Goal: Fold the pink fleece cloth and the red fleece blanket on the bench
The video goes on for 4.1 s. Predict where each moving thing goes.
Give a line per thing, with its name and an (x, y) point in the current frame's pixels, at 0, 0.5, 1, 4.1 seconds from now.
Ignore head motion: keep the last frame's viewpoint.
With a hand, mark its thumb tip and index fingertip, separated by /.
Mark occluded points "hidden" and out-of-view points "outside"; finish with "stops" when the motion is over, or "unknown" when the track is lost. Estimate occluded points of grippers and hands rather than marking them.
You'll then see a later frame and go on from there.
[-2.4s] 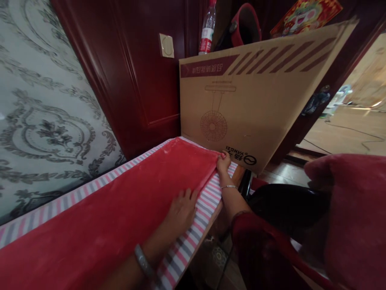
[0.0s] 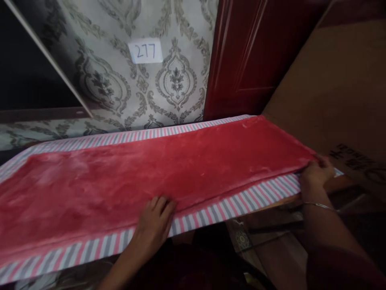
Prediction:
red fleece blanket: (157, 176) (157, 172) (158, 168) (163, 166)

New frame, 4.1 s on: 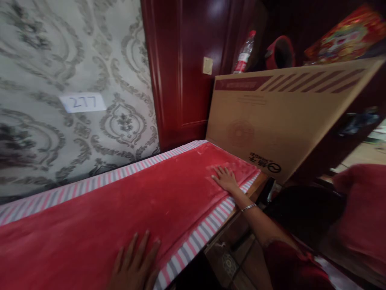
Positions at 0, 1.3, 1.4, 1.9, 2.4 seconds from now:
red fleece blanket: (121, 222) (153, 220) (151, 220) (138, 227) (130, 231)
left hand: (149, 266)/(158, 243) outside outside outside outside
right hand: (212, 176)/(214, 169) (115, 272)/(96, 257) (108, 274)/(88, 260) (87, 204)/(88, 201) (84, 205)/(90, 205)

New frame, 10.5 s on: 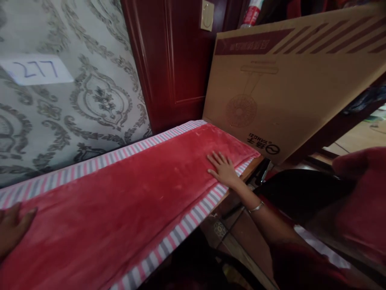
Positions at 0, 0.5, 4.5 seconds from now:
red fleece blanket: (121, 205) (132, 213) (120, 214)
right hand: (208, 167)/(208, 155) (179, 170)/(177, 160) (134, 173)/(136, 170)

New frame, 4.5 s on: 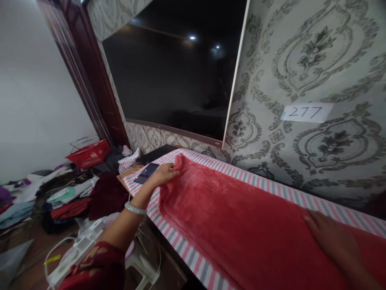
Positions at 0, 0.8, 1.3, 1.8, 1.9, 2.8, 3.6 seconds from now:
red fleece blanket: (289, 246) (306, 269) (302, 263) (310, 270) (317, 272) (291, 248) (280, 237)
left hand: (179, 173)/(176, 173) (197, 231)/(202, 222) (208, 230)/(216, 226) (221, 245)/(229, 240) (228, 250)/(236, 246) (243, 248)/(241, 236) (252, 280)/(254, 246)
right hand: (306, 216)/(302, 212) (244, 189)/(242, 183) (234, 179)/(236, 166) (242, 187)/(242, 174) (249, 189)/(248, 176) (252, 185)/(257, 175) (238, 190)/(242, 182)

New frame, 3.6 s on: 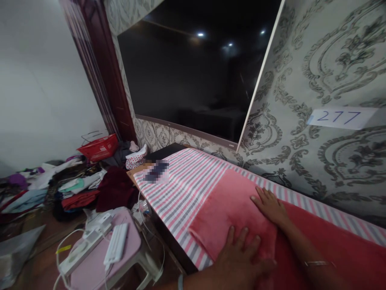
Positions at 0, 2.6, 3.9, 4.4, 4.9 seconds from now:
red fleece blanket: (305, 254) (327, 244) (344, 263) (344, 285) (333, 280)

